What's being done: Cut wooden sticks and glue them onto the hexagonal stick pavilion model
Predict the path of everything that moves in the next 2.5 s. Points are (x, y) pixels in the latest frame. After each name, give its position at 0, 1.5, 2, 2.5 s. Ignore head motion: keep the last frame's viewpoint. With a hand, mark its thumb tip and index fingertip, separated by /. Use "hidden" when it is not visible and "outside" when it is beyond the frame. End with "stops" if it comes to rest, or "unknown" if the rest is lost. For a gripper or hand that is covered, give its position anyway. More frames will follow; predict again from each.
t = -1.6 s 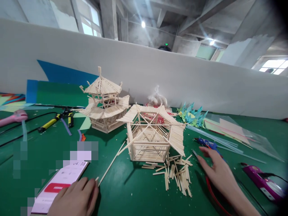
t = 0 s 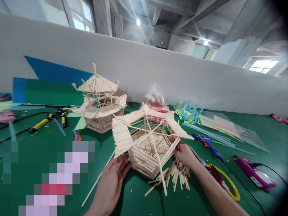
hexagonal stick pavilion with open roof: (150, 143) (147, 138) stops
blue hot glue gun: (207, 144) (215, 136) (219, 130) (238, 144)
left hand: (127, 157)/(126, 156) (131, 164)/(133, 161) unknown
right hand: (174, 148)/(169, 141) (217, 143)/(216, 146) (221, 138)/(219, 132) (250, 159)/(245, 147)

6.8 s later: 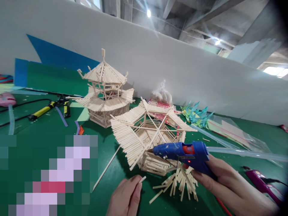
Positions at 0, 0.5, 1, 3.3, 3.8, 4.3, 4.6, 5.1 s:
blue hot glue gun: (187, 156) (186, 157) (187, 159) (187, 158) (203, 154) (224, 147) (217, 147) (215, 146)
short wooden stick: hidden hidden (142, 181) hidden hidden (148, 171) (145, 165) (144, 164)
right hand: (197, 179)/(187, 158) (198, 182)/(189, 163) (198, 184)/(189, 166) (196, 181)/(187, 166) (207, 175)/(203, 167) (224, 164)/(222, 169) (218, 164)/(216, 172) (215, 163)/(209, 165)

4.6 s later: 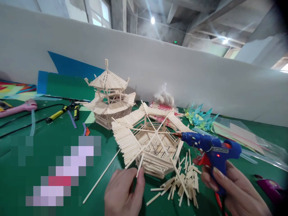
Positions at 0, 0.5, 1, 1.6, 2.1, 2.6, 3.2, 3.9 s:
blue hot glue gun: (213, 151) (211, 149) (210, 150) (211, 151) (212, 151) (212, 151) (211, 151) (204, 153)
right hand: (213, 167)/(211, 176) (210, 166)/(205, 168) (210, 168)/(204, 168) (211, 169)/(204, 169) (211, 168)/(208, 173) (211, 168)/(204, 167) (212, 170)/(204, 168) (206, 170)/(199, 167)

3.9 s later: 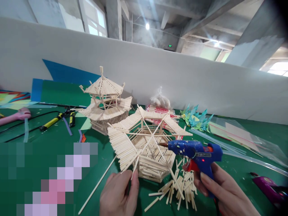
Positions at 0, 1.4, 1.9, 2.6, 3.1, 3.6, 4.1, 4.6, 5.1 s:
blue hot glue gun: (198, 155) (170, 158) (167, 158) (170, 157) (173, 157) (169, 157) (175, 158) (184, 158) (192, 160)
right hand: (200, 172)/(194, 169) (180, 177)/(173, 164) (177, 174)/(171, 169) (180, 175)/(173, 165) (183, 176)/(177, 165) (180, 174)/(172, 166) (188, 180)/(181, 158) (190, 175)/(183, 155) (197, 177)/(189, 171)

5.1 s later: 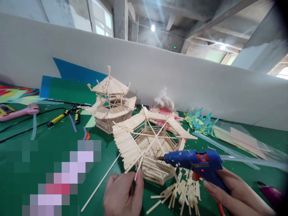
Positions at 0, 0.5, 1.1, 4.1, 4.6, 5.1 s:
blue hot glue gun: (198, 164) (200, 165) (225, 157) (215, 161) stops
short wooden stick: (139, 169) (137, 165) (137, 165) (139, 161) stops
left hand: (142, 174)/(141, 184) (141, 170)/(139, 180) (143, 174)/(139, 173) unknown
right hand: (204, 183)/(194, 175) (206, 186)/(197, 180) (225, 175)/(221, 177) (147, 154)/(139, 154) stops

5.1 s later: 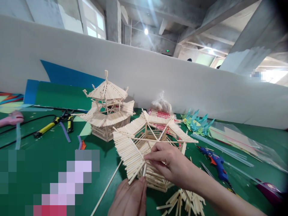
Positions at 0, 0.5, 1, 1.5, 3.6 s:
left hand: (144, 190)/(146, 181) (144, 190)/(146, 180) (147, 189)/(145, 174) (143, 192)/(146, 180) (150, 178)/(150, 181)
right hand: (152, 163)/(143, 162) (152, 163)/(144, 163) (153, 162)/(144, 162) (153, 162)/(144, 162) (186, 209)/(181, 200)

